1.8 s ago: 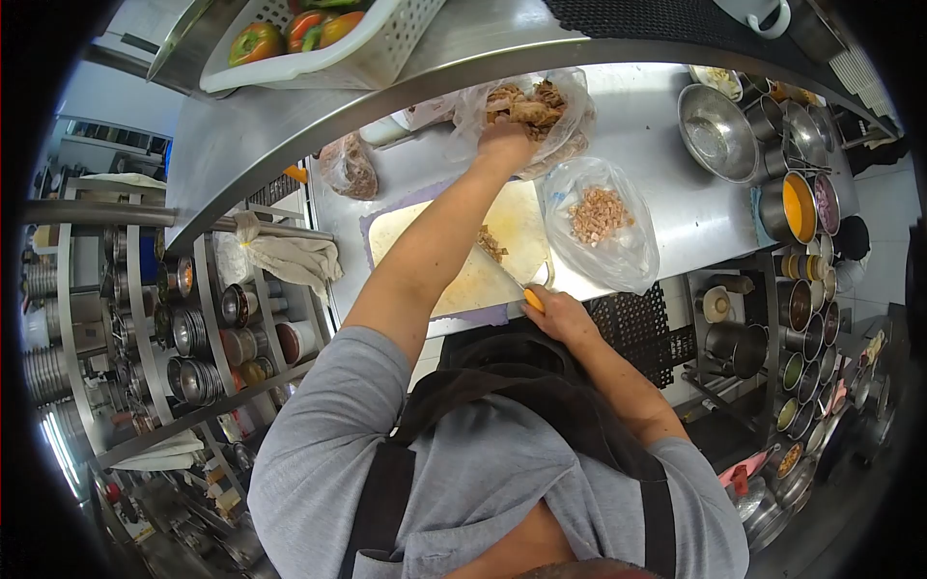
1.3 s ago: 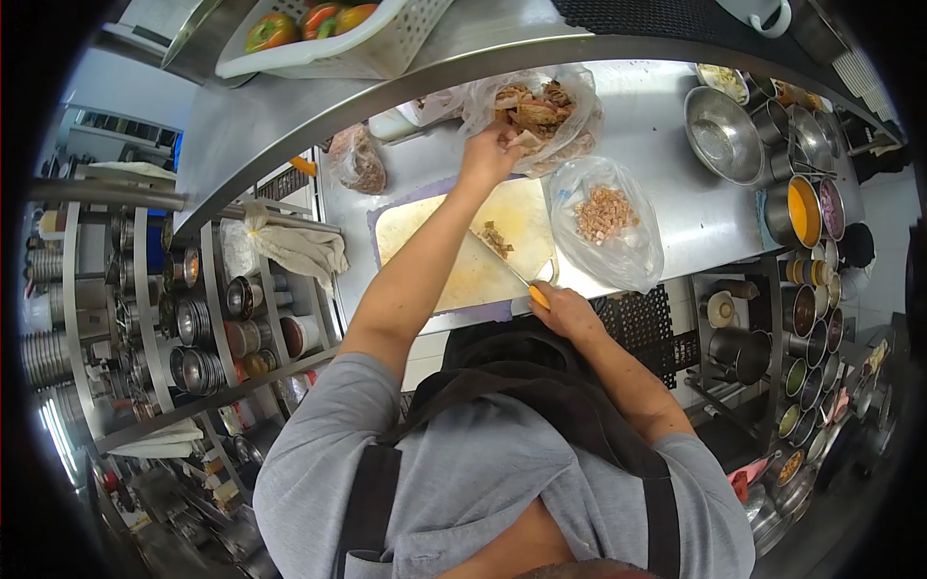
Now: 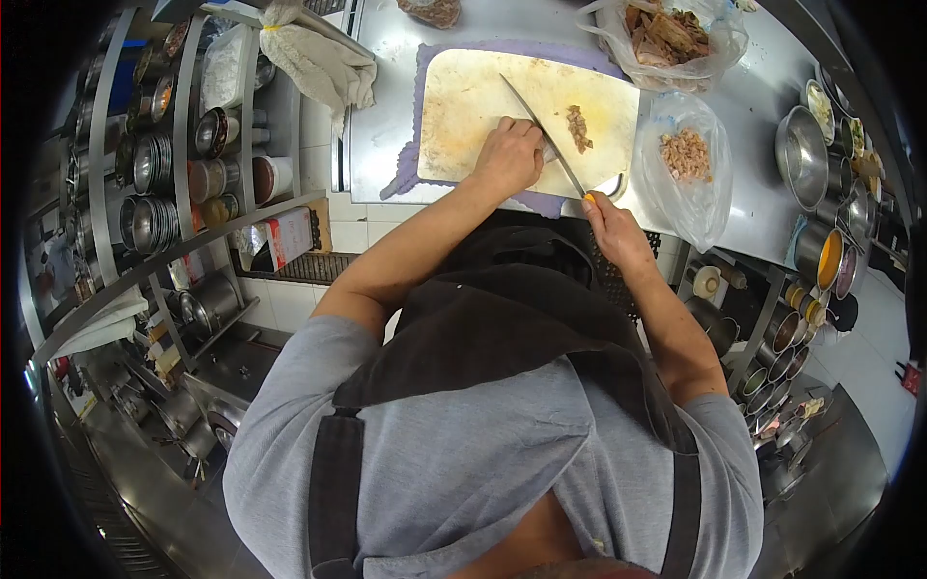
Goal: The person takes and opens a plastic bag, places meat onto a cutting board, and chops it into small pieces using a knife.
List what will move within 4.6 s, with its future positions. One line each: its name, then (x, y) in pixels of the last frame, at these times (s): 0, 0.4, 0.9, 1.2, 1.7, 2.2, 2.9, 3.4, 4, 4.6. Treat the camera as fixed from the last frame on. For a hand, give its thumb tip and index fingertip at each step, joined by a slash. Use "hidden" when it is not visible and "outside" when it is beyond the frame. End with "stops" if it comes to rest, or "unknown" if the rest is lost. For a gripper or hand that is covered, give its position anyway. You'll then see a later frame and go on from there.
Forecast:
long knife with orange handle: (553, 148) (532, 104) (562, 164) (535, 125) (549, 137) (529, 121) (527, 126) (537, 140) (531, 118) (517, 124)
right hand: (587, 199)/(589, 193) (559, 141)/(562, 141) (598, 220)/(599, 214) (569, 174)/(573, 171) (586, 193)/(589, 190) (559, 168)/(562, 162) (559, 173)/(563, 172) (573, 194)/(577, 192) (562, 168)/(565, 164) (549, 169)/(554, 164)

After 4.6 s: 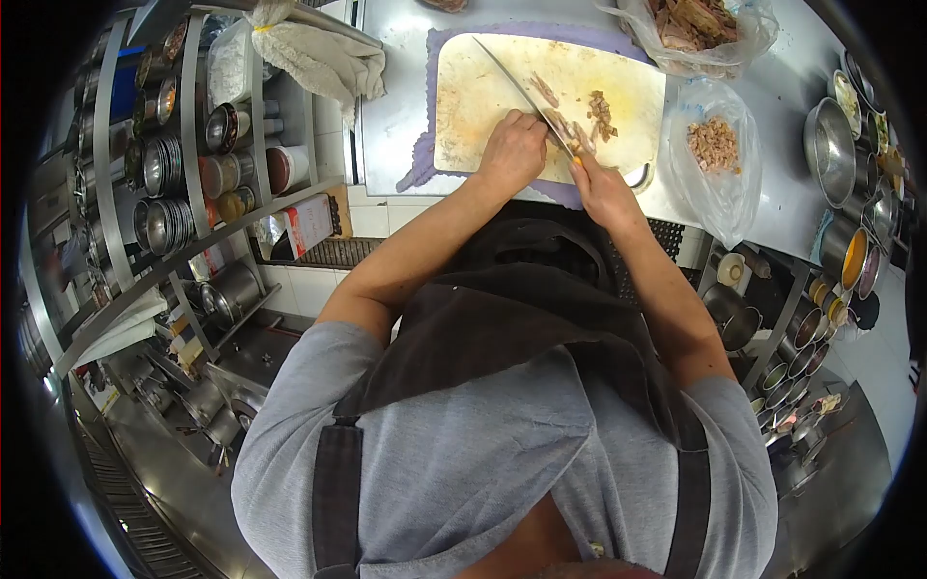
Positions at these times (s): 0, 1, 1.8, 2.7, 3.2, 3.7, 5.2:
long knife with orange handle: (537, 111) (635, 128) (635, 133) (657, 154) (645, 151) (645, 147) (598, 133)
flat slice of cooked meat: (556, 132) (567, 133) (569, 130) (588, 150) (601, 156) (610, 147) (574, 134)
left hand: (542, 135)/(541, 133) (542, 113)/(551, 107) (544, 88)/(547, 86) (605, 136)/(602, 132) (597, 155)/(596, 146) (609, 151)/(605, 140) (572, 149)/(572, 115)
right hand: (572, 160)/(577, 154) (645, 183)/(647, 178) (643, 185)/(645, 179) (650, 204)/(643, 201) (639, 206)/(650, 199) (639, 206)/(650, 197) (617, 194)/(619, 186)

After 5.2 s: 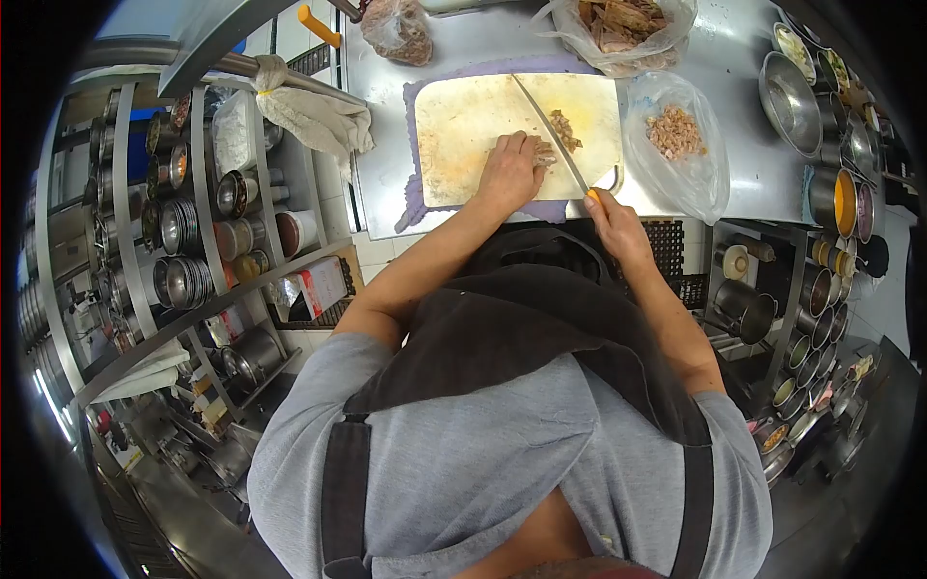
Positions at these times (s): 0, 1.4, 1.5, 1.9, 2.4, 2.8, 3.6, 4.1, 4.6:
long knife with orange handle: (561, 146) (530, 126) (532, 128) (537, 135) (552, 147) (540, 147) (544, 160) (519, 130) (539, 144)
left hand: (542, 167)/(535, 135) (538, 155)/(540, 144) (538, 158)/(539, 146) (538, 165)/(532, 140) (532, 154)/(529, 139) (527, 150)/(530, 142) (523, 153)/(523, 146) stops
right hand: (588, 196)/(591, 191) (560, 165)/(562, 166) (562, 164)/(565, 166) (572, 176)/(574, 175) (590, 194)/(591, 190) (574, 185)/(576, 183) (588, 201)/(591, 198) (550, 164)/(554, 160) (582, 188)/(584, 185)

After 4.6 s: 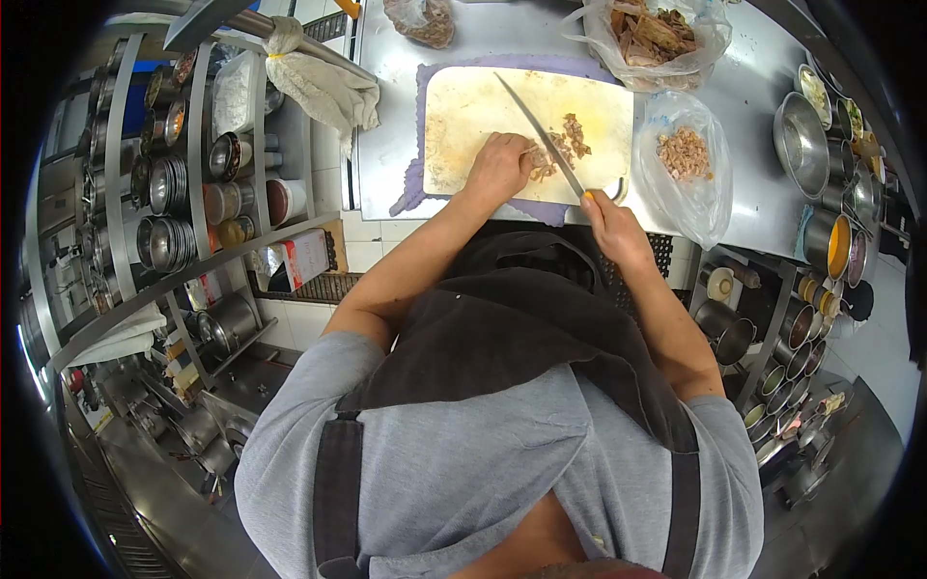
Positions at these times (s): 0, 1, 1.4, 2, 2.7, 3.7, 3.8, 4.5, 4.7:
long knife with orange handle: (550, 146) (533, 150) (511, 123) (522, 143) (528, 151) (525, 123) (543, 124) (617, 172) (570, 174)
pile of chopped meat bits: (575, 136) (575, 136) (575, 136) (575, 136) (575, 136) (575, 136) (575, 136) (575, 136) (552, 141)
left hand: (527, 152)/(526, 144) (517, 153)/(519, 148) (520, 154)/(520, 150) (516, 152)/(516, 151) (514, 158)/(514, 155) (508, 154)/(508, 151) (503, 143)/(500, 144) (534, 140)/(526, 116) (546, 144)/(537, 115)
right hand: (588, 197)/(589, 193) (574, 196)/(577, 194) (538, 153)/(543, 153) (557, 185)/(562, 186) (569, 194)/(573, 191) (551, 152)/(554, 157) (566, 162)/(564, 173) (619, 236)/(631, 218) (585, 241)/(595, 217)

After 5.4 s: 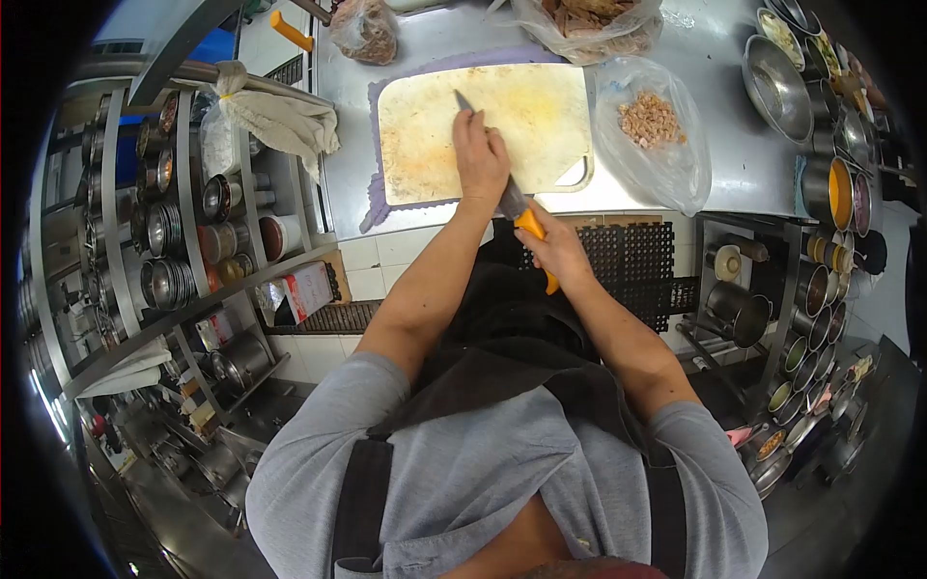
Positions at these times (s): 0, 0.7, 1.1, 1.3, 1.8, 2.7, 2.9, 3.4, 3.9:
long knife with orange handle: (507, 191) (687, 245) (610, 192) (570, 163) (560, 155) (560, 159) (555, 157) (556, 155) (519, 140)
narrow strip of cooked meat: hidden hidden hidden hidden hidden (490, 71) (502, 138) (511, 146) (512, 156)
left hand: (498, 128)/(485, 111) (667, 88)/(661, 83) (462, 95)/(454, 96) (442, 99)/(436, 94) (566, 14)/(563, 9) (492, 56)/(495, 54) (490, 127)/(494, 118) (507, 143)/(507, 134) (495, 143)/(497, 135)
right hand: (521, 229)/(529, 198) (672, 297)/(686, 267) (629, 260)/(642, 226) (601, 224)/(604, 190) (588, 228)/(593, 192) (579, 231)/(587, 196) (574, 230)/(583, 199) (579, 212)/(588, 201) (553, 188)/(556, 186)

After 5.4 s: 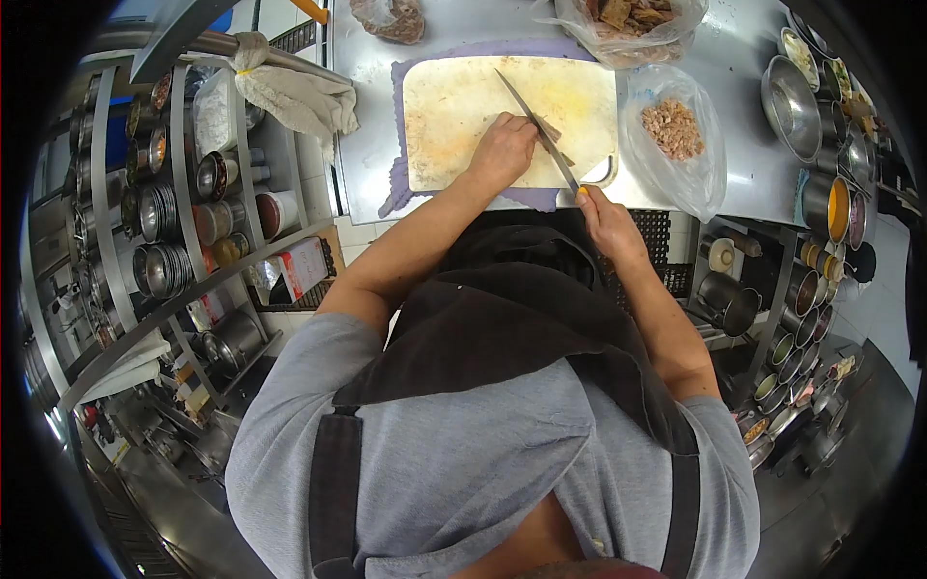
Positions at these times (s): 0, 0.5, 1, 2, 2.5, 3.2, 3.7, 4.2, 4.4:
long knife with orange handle: (549, 142) (539, 128) (567, 116) (566, 132) (553, 151) (564, 160) (560, 159) (560, 160) (558, 151)
narrow strip of cooked meat: (549, 139) (549, 136) (555, 141) (569, 135) stops
broad pale piece of cooked meat: hidden hidden hidden hidden hidden hidden (637, 50) (628, 8) (604, 9)
left hand: (531, 135)/(533, 132) (531, 132)/(531, 134) (534, 125)/(538, 119) (541, 86)/(543, 79) (634, 101)/(640, 93) (611, 38)/(601, 27) (617, 52)/(623, 36) (616, 9)/outside (594, 19)/(585, 5)
right hand: (583, 192)/(583, 188) (578, 175)/(579, 168) (596, 160)/(598, 156) (597, 170)/(598, 164) (587, 193)/(586, 187) stops

